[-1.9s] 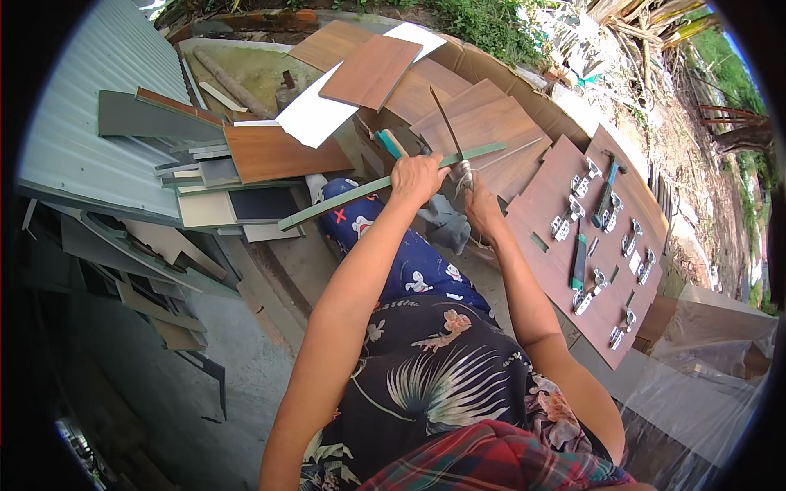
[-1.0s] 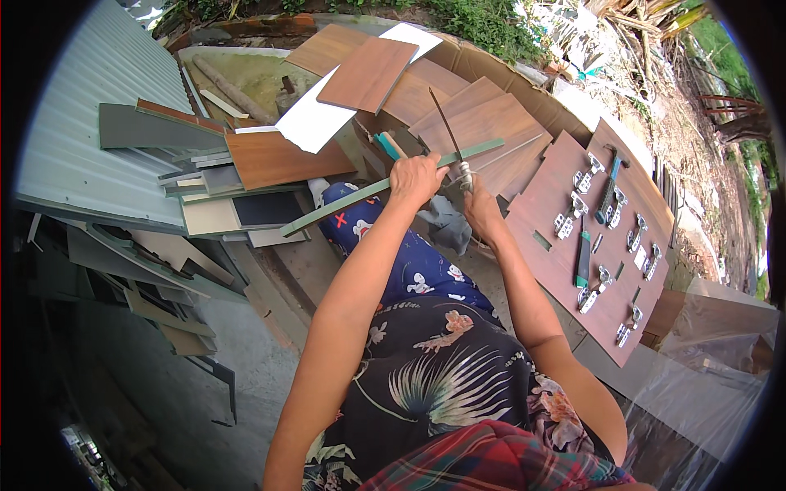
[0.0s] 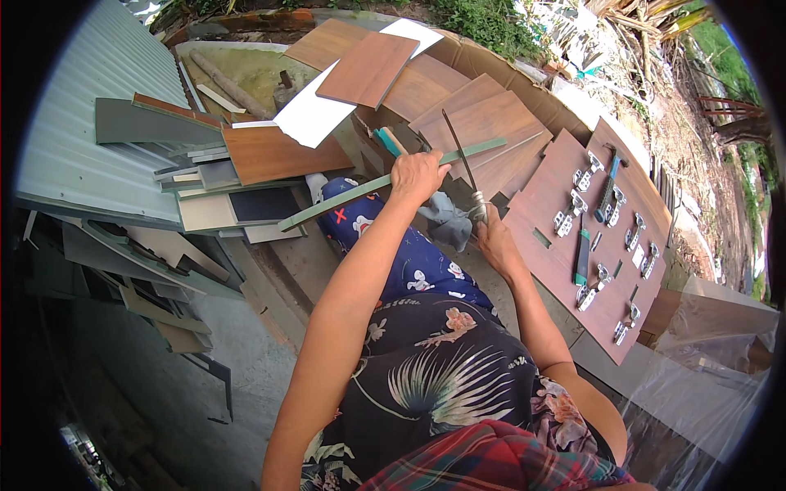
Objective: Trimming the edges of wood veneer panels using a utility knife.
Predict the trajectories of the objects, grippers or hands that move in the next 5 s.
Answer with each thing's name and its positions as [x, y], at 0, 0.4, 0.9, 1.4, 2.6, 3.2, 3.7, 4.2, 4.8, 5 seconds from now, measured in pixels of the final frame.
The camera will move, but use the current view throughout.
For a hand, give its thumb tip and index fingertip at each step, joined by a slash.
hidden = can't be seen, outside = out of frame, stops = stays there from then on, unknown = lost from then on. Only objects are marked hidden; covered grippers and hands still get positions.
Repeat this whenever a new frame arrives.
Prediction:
long blade with cloth-wrapped handle: [472, 180] [463, 148] [477, 190] [470, 174] [471, 160] [473, 165] [485, 191] [468, 146] [472, 153] [470, 157]
right hand: [481, 224]/[483, 208] [470, 190]/[475, 174] [486, 233]/[488, 218] [479, 217]/[482, 200] [478, 200]/[486, 185] [483, 208]/[488, 195] [494, 232]/[495, 220] [477, 187]/[482, 178] [481, 197]/[486, 189] [476, 197]/[481, 190]

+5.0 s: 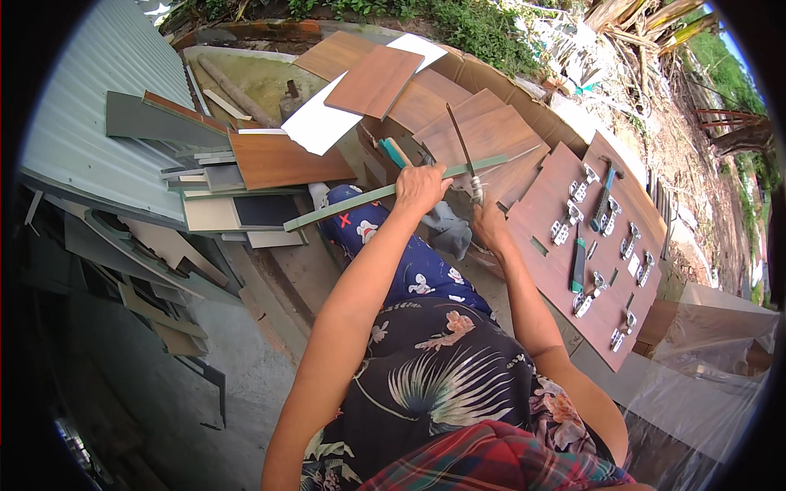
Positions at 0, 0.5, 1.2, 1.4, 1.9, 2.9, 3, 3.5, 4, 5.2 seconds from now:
long blade with cloth-wrapped handle: [470, 167] [502, 204] [496, 204] [495, 203] [492, 187] [505, 182] [503, 182] [501, 181] [406, 70] [507, 145]
narrow wood strip with green edge: [397, 188] [398, 184] [402, 191] [399, 189] [386, 129] [416, 111] stops
small brown wood veneer panel: [375, 81] [375, 81] [375, 81] [375, 81] [375, 81] [375, 81] [375, 81] [375, 86] [380, 81] [484, 142]
left hand: [449, 179]/[435, 175] [446, 184]/[436, 167] [419, 196]/[403, 190] [407, 202]/[393, 189] [386, 142]/[376, 131] [407, 116]/[403, 97] [379, 112]/[360, 91] [354, 104]/[323, 94] [348, 105]/[322, 97] [448, 135]/[429, 128]
right hand: [476, 206]/[481, 199] [507, 254]/[507, 249] [503, 245]/[503, 239] [502, 244]/[500, 239] [496, 229]/[494, 221] [504, 225]/[504, 216] [502, 225]/[504, 215] [498, 220]/[500, 212] [396, 98]/[395, 100] [490, 180]/[486, 177]

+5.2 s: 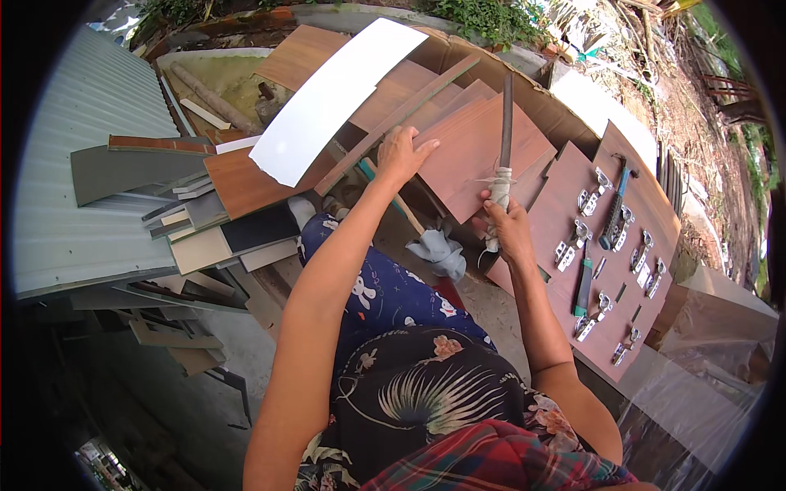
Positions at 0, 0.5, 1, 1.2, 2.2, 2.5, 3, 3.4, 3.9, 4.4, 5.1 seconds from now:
long blade with cloth-wrapped handle: [505, 157] [507, 163] [505, 165] [519, 164] [176, 234] [203, 95] [411, 166] [419, 177] [426, 167] [457, 206] [477, 208]
long white laminate panel: [332, 96] [333, 95] [328, 93] [321, 80] [136, 275] [195, 244] [343, 210] [345, 216] [328, 248] [342, 230] [321, 227]
left hand: [434, 145]/[413, 136] [337, 126]/[305, 113] [276, 151]/[280, 151] [260, 128]/[266, 124] [77, 307]/[86, 276] [182, 226]/[155, 184] [411, 221]/[356, 171] [413, 221]/[368, 174] [395, 232]/[371, 197] [405, 211]/[395, 201] [360, 199]/[347, 185]
right hand: [485, 202]/[481, 195] [495, 210]/[492, 202] [493, 214]/[489, 207] [501, 215]/[499, 209] [216, 274]/[203, 246] [227, 264]/[230, 244] [348, 231]/[356, 215] [359, 229]/[364, 214] [349, 254]/[350, 241] [370, 254]/[383, 252] [417, 254]/[421, 255]

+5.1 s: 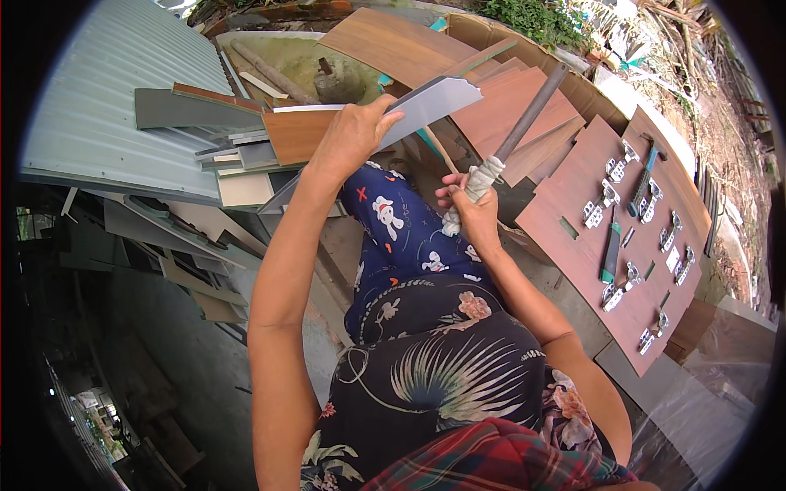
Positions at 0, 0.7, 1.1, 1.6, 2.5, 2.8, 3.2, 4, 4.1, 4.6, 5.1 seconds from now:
long blade with cloth-wrapped handle: [507, 147] [542, 141] [539, 145] [530, 150] [532, 144] [531, 140] [511, 96] [529, 128] [528, 122] stops
long white laminate panel: [366, 137] [385, 158] [379, 159] [401, 148] [402, 143] stops
left hand: [402, 114]/[393, 106] [421, 110]/[402, 109] [451, 115]/[433, 110] [465, 111]/[464, 91] [474, 102]/[462, 90] [472, 102]/[465, 87] [474, 105]/[472, 86] [467, 100]/[466, 86] [469, 100]/[466, 87] [474, 95]/[465, 84] [479, 94]/[465, 85]
right hand: [450, 186]/[454, 187] [510, 187]/[513, 177] [519, 194]/[522, 185] [544, 192]/[543, 174] [552, 186]/[544, 161] [556, 180]/[543, 158] [538, 137]/[523, 119] [552, 164]/[538, 146] [553, 160]/[540, 140] [551, 149]/[533, 132] [551, 148]/[532, 129]

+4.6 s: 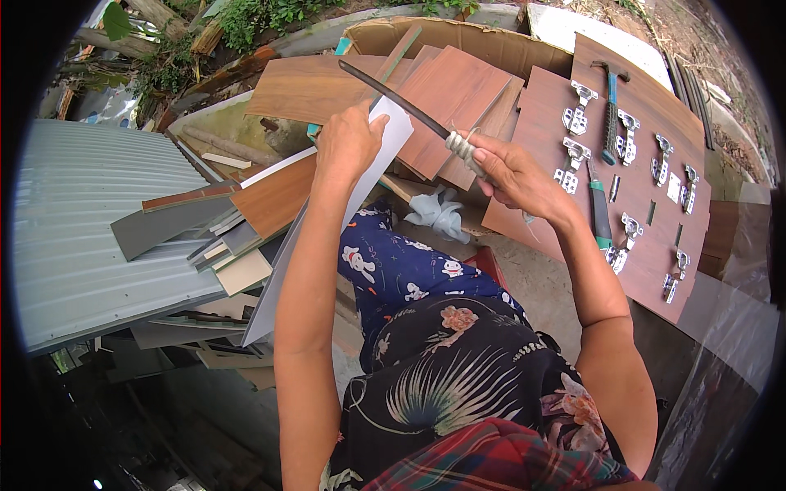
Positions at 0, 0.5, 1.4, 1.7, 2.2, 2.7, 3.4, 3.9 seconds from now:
long blade with cloth-wrapped handle: [435, 126] [435, 125] [409, 89] [447, 120] [400, 93] [402, 101] [417, 114] [395, 93]
long white laminate panel: [332, 204] [330, 205] [321, 227] [322, 229] [320, 226] [322, 221] [328, 209] [330, 206]
right hand: [475, 149]/[454, 134] [475, 147]/[451, 132] [445, 111]/[435, 108] [477, 146]/[466, 130] [434, 119]/[418, 103] [438, 127]/[429, 114] [450, 144]/[443, 126] [422, 125]/[415, 105]

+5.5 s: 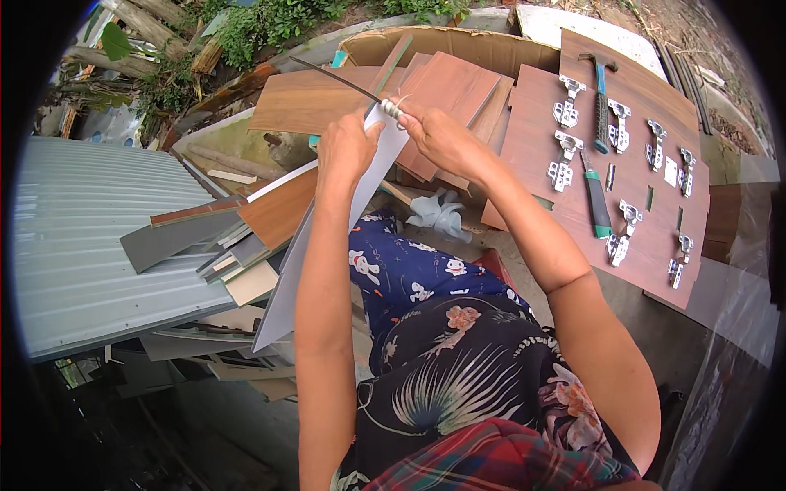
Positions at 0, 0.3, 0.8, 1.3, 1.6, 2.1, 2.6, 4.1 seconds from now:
long blade with cloth-wrapped handle: [372, 97] [415, 133] [369, 96] [390, 110] [388, 112] [367, 96] [421, 133] [409, 121]
right hand: [407, 125]/[398, 113] [446, 158]/[435, 144] [399, 119]/[391, 105] [424, 131]/[416, 116] [417, 140]/[408, 122] [400, 117]/[395, 108] [451, 163]/[443, 147] [442, 150]/[436, 135]

